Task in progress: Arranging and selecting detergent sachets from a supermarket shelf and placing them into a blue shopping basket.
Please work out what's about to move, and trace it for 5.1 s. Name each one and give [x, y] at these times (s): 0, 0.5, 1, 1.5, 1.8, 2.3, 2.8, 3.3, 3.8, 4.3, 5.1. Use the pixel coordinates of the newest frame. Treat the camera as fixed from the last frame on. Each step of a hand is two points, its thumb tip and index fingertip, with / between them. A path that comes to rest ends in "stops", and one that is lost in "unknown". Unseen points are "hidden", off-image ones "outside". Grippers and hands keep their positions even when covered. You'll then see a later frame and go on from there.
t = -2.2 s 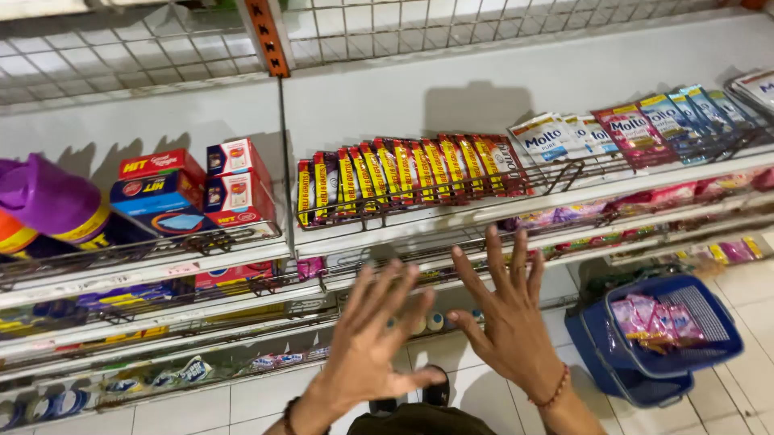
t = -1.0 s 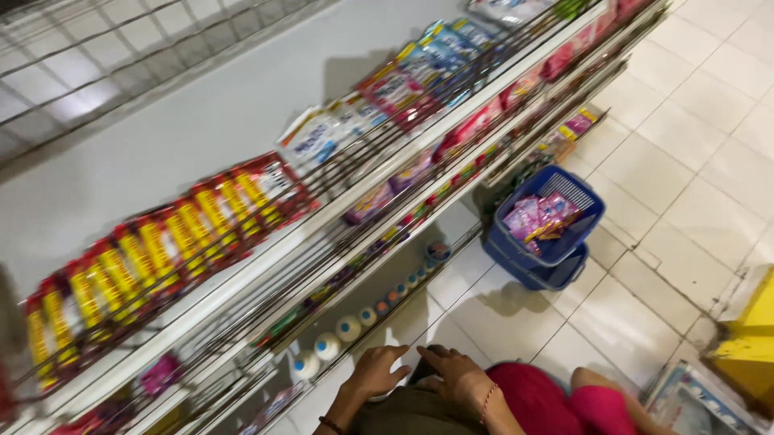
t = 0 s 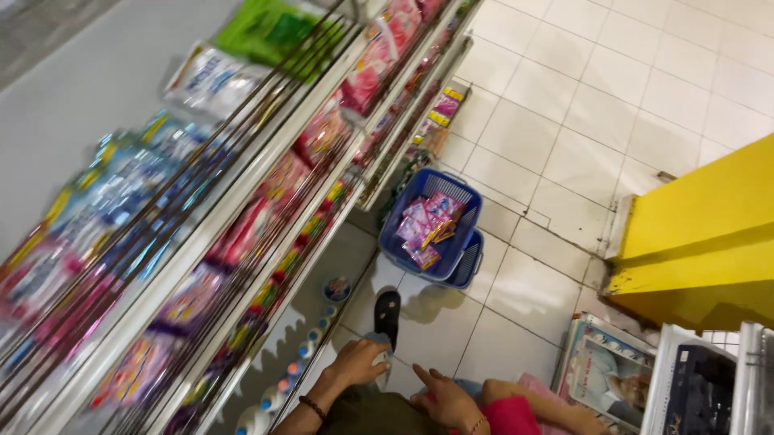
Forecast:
left hand: [387, 367]/[388, 347] [398, 321]/[399, 304] [403, 310]/[406, 295] [436, 287]/[430, 272] [467, 285]/[457, 269] [484, 278]/[470, 263] [540, 235]/[519, 226] [529, 227]/[510, 225] [517, 194]/[499, 194] [519, 191]/[503, 197] [485, 209]/[474, 215]
right hand: [414, 399]/[416, 366] [441, 340]/[449, 314] [449, 319]/[452, 292] [485, 284]/[477, 258] [516, 272]/[506, 249] [540, 255]/[527, 237] [592, 217]/[571, 203] [591, 194]/[569, 182] [569, 146]/[550, 137] [558, 129]/[533, 126] [488, 167]/[473, 165]

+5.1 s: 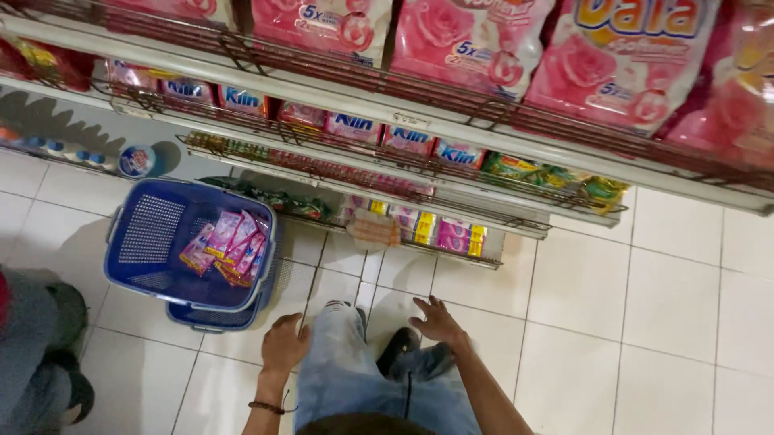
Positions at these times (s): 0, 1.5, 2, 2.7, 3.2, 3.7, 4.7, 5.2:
blue plastic shopping basket: [190, 245] [212, 266] [232, 285] [249, 290] stops
pink So Klin detergent sachet: hidden hidden hidden hidden [269, 259] [268, 274] [415, 258] [433, 246]
left hand: [306, 327]/[299, 315] [289, 302]/[283, 306] [308, 320]/[300, 311] [266, 283]/[258, 279] [273, 259]/[269, 257] [277, 269]/[267, 262] [396, 251]/[407, 245] [421, 242]/[429, 221]
right hand: [410, 322]/[414, 298] [410, 259]/[414, 239] [411, 263]/[415, 240] [411, 261]/[414, 240] [412, 260]/[415, 239] [412, 262]/[416, 240] [434, 262]/[439, 247] [461, 250]/[469, 227]

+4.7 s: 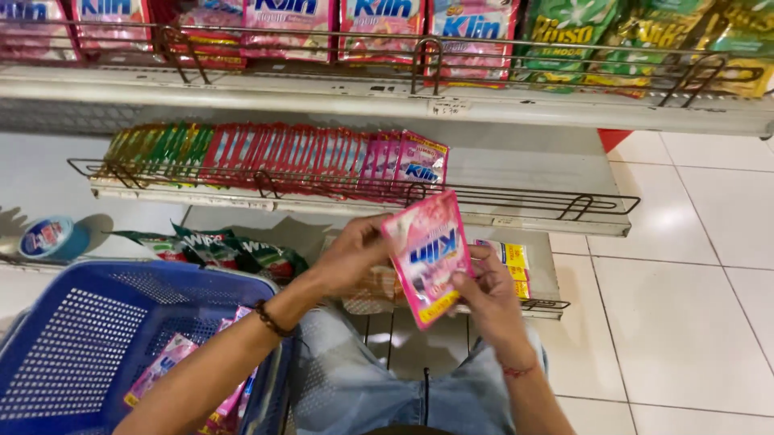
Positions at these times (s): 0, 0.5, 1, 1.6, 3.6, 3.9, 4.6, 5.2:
pink So Klin detergent sachet: [429, 256] [454, 234] [454, 147] [430, 160] [438, 163] stops
pink So Klin detergent sachet: hidden hidden hidden [225, 346] [225, 346] [244, 342] [213, 338] [327, 216]
left hand: [395, 239]/[413, 233] [434, 233]/[440, 200] [425, 149]/[423, 145] [408, 158]/[409, 152] unknown
right hand: [460, 272]/[462, 250] [502, 234]/[504, 203] [467, 137]/[499, 108] [434, 170]/[443, 140] [240, 341]/[219, 337] [257, 409]/[245, 381] [218, 362]/[192, 362] [345, 208]/[353, 191]

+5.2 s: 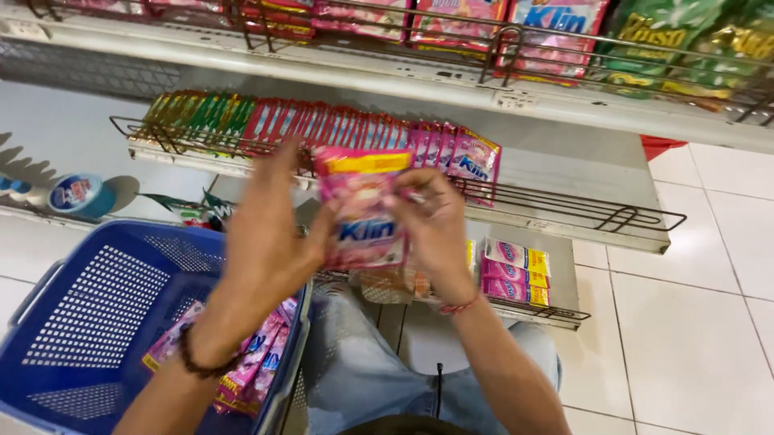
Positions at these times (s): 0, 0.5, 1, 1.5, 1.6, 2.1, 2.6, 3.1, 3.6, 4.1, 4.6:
pink So Klin detergent sachet: [365, 210] [469, 179] [496, 142] [477, 152] [476, 156] [473, 158] [470, 159] [470, 153] [477, 152] [482, 156] [482, 156]
left hand: [333, 204]/[309, 149] [447, 178]/[447, 166] [477, 130]/[473, 128] [454, 152]/[454, 148] [457, 154]/[455, 150] [446, 151]/[443, 143] [447, 155]/[439, 141] [443, 147]/[430, 138] [372, 203]/[358, 192] [253, 305]/[240, 297] [241, 331]/[241, 317]
right hand: [385, 203]/[396, 187] [487, 201]/[493, 160] [507, 150]/[520, 124] [480, 165]/[490, 140] [480, 164]/[486, 148] [477, 170]/[475, 144] [471, 172]/[467, 144] [469, 173]/[468, 140] [466, 140]/[471, 117] [283, 266]/[279, 256] [279, 292]/[268, 281]

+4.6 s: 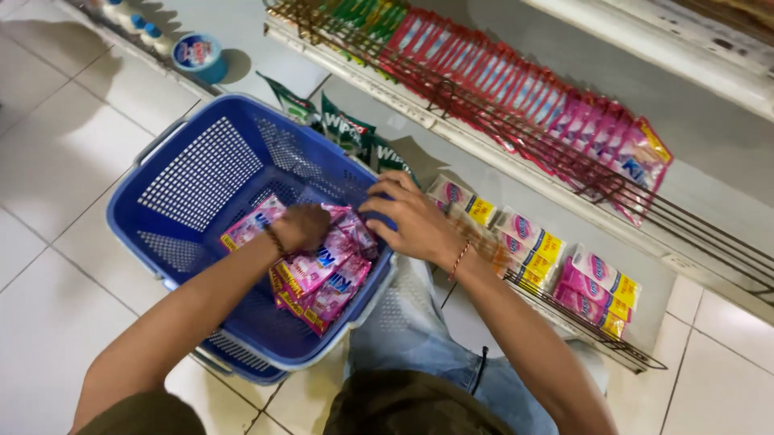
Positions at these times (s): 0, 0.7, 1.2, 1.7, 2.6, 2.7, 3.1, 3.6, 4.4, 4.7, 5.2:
pink So Klin detergent sachet: [317, 236] [487, 240] [656, 203] [684, 158] [632, 162] [632, 161] [627, 159] [644, 168] [661, 178] stops
pink So Klin detergent sachet: hidden hidden hidden [338, 262] [338, 262] [338, 262] [338, 262] [338, 262] [318, 265] [314, 258] [370, 201]
left hand: [309, 244]/[312, 231] [460, 201]/[466, 200] [650, 193]/[664, 154] [656, 147]/[664, 134] [610, 165]/[620, 143] [610, 163]/[621, 141] [604, 157]/[610, 138] [567, 133]/[576, 108] [335, 292]/[323, 260] [318, 263]/[318, 252] [322, 197]/[342, 191]
right hand: [370, 226]/[363, 211] [523, 203]/[475, 192] [658, 249]/[690, 201] [686, 173]/[725, 142] [628, 190]/[654, 168] [626, 185]/[655, 160] [633, 178]/[624, 172] [649, 172]/[651, 153] [357, 251]/[349, 242] [355, 244]/[348, 232] [386, 200]/[373, 182]

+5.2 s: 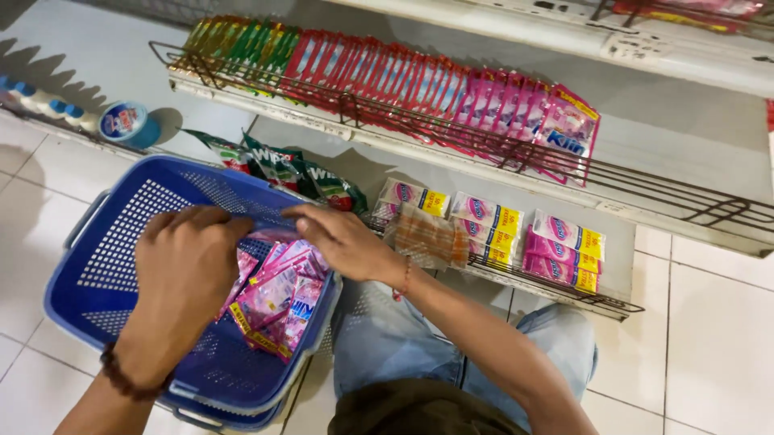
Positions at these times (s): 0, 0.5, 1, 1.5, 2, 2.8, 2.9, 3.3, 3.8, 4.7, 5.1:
pink So Klin detergent sachet: [269, 233] [413, 180] [558, 131] [601, 103] [573, 111] [562, 114] [564, 114] [564, 113] [557, 112] [567, 119] [568, 122]
left hand: [230, 240]/[252, 229] [374, 191]/[388, 171] [529, 132]/[545, 107] [563, 84]/[557, 80] [550, 108]/[547, 99] [533, 102]/[527, 91] [528, 102]/[525, 97] [527, 102]/[526, 100] [518, 105]/[513, 95] [435, 133]/[398, 123] [298, 241]/[282, 229]
right hand: [301, 225]/[288, 211] [431, 202]/[436, 162] [558, 171]/[570, 141] [607, 127]/[619, 91] [580, 145]/[585, 133] [555, 131]/[564, 97] [556, 133]/[565, 95] [552, 137]/[563, 92] [547, 139]/[552, 93] [557, 104]/[562, 78] [384, 171]/[378, 162]

